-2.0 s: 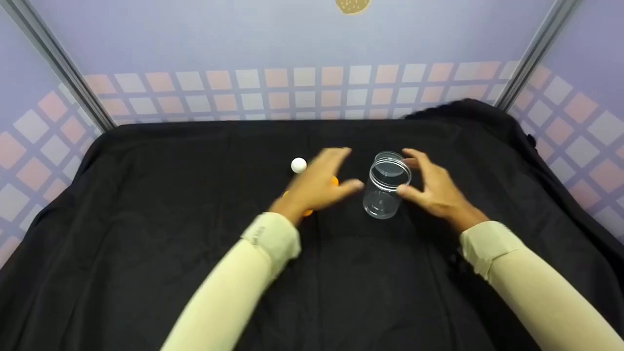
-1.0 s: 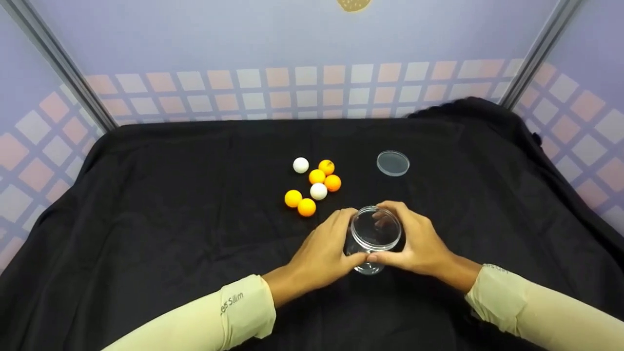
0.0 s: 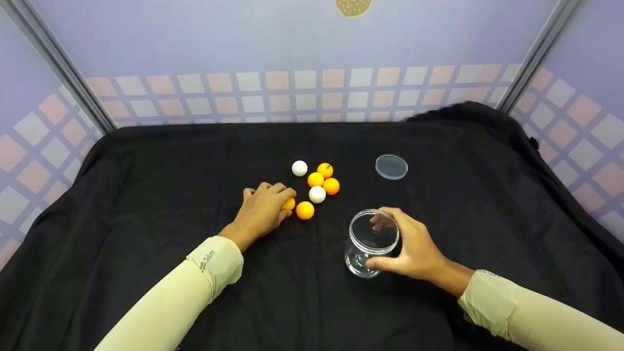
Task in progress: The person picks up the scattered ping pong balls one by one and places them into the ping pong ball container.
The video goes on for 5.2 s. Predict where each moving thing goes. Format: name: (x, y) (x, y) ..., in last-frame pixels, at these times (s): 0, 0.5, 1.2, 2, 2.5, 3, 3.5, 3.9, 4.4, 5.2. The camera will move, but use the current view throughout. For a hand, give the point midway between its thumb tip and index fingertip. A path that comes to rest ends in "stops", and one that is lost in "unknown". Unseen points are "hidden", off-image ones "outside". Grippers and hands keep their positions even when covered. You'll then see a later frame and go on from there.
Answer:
orange ping pong ball: (288, 203) (287, 198) (358, 214) (378, 231) (375, 254) stops
orange ping pong ball: (305, 211) (305, 211) (305, 211) (305, 211) (305, 211) (305, 210) (305, 210) (306, 210) (313, 206) (361, 210)
left hand: (291, 200) (291, 194) (362, 211) (384, 228) (383, 228) (348, 193) (309, 205) (306, 206) (313, 202) (360, 207)

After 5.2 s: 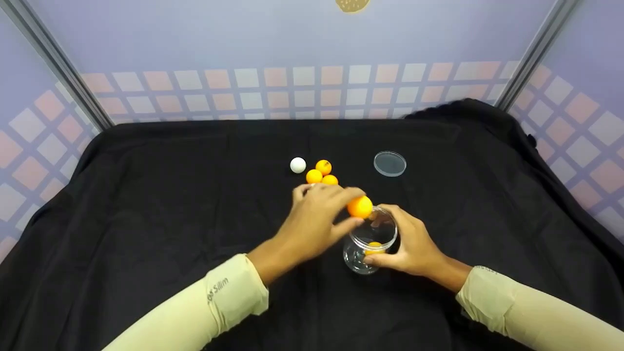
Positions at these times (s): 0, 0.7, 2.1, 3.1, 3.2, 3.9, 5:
orange ping pong ball: (360, 207) (372, 221) (361, 238) stops
white ping pong ball: (316, 191) (316, 191) hidden (318, 193) (319, 192) (374, 214) (377, 221)
left hand: (358, 204) (372, 218) (349, 175) (318, 189) (320, 188) (377, 211) (380, 218)

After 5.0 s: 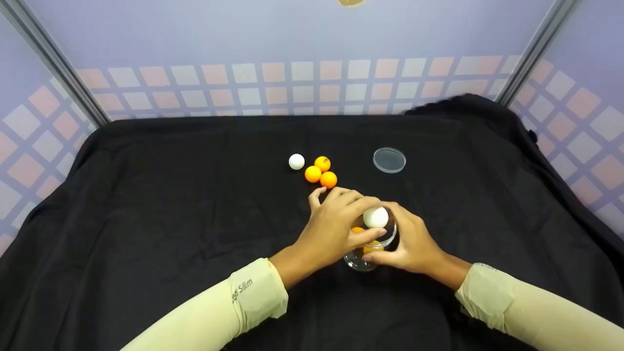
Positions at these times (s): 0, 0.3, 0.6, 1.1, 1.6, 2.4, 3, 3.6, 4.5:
white ping pong ball: (375, 217) (376, 217) (359, 248) stops
orange ping pong ball: (329, 179) (329, 179) (329, 179) (329, 179) (330, 179) (339, 179) (372, 204) (375, 219) (376, 220)
left hand: (379, 214) (380, 213) (379, 214) (363, 178) (331, 175) (338, 173) (370, 202) (374, 220) (373, 219)

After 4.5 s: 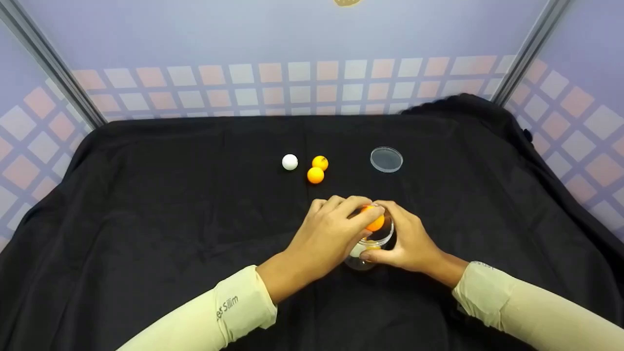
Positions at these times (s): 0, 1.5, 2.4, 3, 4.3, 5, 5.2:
orange ping pong ball: (373, 219) (373, 232) stops
orange ping pong ball: (315, 175) (319, 176) (325, 177) (358, 192) (378, 217) stops
left hand: (371, 218) (318, 173) (324, 170) (359, 187) (378, 218) stops

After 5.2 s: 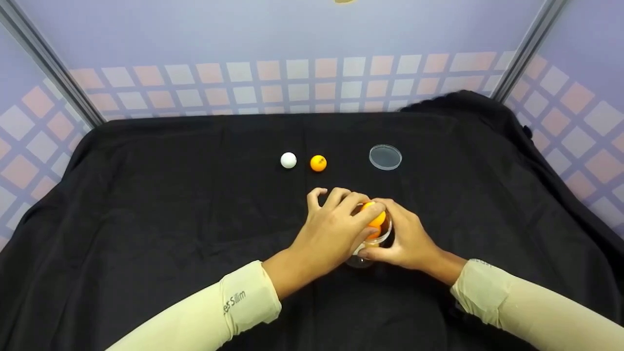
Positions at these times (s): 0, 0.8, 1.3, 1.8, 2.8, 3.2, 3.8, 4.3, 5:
orange ping pong ball: (373, 214) (355, 221) stops
orange ping pong ball: (318, 163) (318, 163) (318, 163) (324, 168) (373, 201) (374, 211) (374, 212) (371, 235) (371, 235)
left hand: (374, 213) (354, 175) (324, 161) (321, 160) (373, 197) (374, 209) (375, 209) (374, 210) (326, 150)

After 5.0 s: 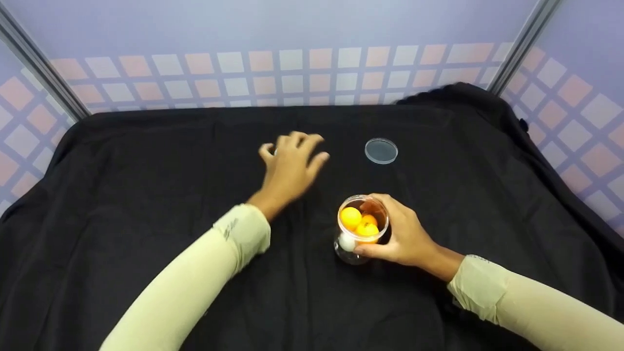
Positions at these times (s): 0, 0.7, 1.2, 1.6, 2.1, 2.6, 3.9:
white ping pong ball: (286, 155) (289, 156) (288, 157) (324, 144) (366, 191) (368, 205) (370, 210)
left hand: (321, 144) (289, 151) (288, 152) (324, 141) (366, 188) (369, 202) (370, 202)

